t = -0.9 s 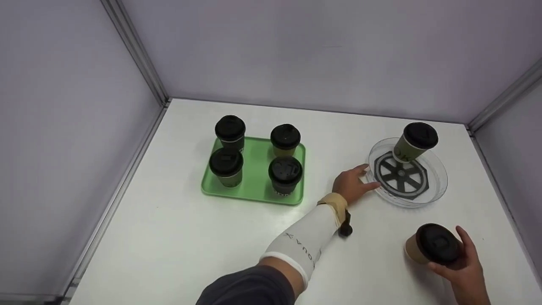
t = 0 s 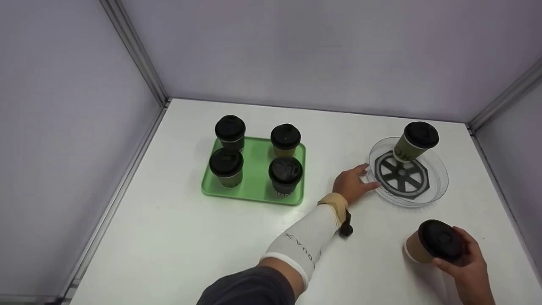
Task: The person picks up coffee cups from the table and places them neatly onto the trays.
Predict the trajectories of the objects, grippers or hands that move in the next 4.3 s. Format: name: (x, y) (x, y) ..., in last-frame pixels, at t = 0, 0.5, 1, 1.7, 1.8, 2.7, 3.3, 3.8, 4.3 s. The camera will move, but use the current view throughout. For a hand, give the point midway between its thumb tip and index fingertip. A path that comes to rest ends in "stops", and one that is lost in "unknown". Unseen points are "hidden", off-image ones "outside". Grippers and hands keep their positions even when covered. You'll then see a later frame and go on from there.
brown paper coffee cup with black lid: (433, 242) (437, 229) (434, 215) (435, 195) (435, 192) (433, 176) (423, 175) (422, 178) (419, 179)
right hand: (440, 239) (442, 228) (440, 215) (440, 193) (440, 191) (436, 174) (428, 172) (426, 174) (423, 175)

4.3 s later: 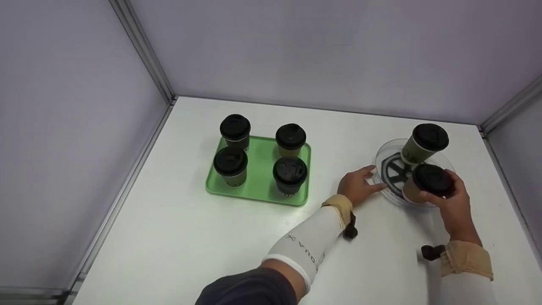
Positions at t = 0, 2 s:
left hand: (381, 174) (323, 185)

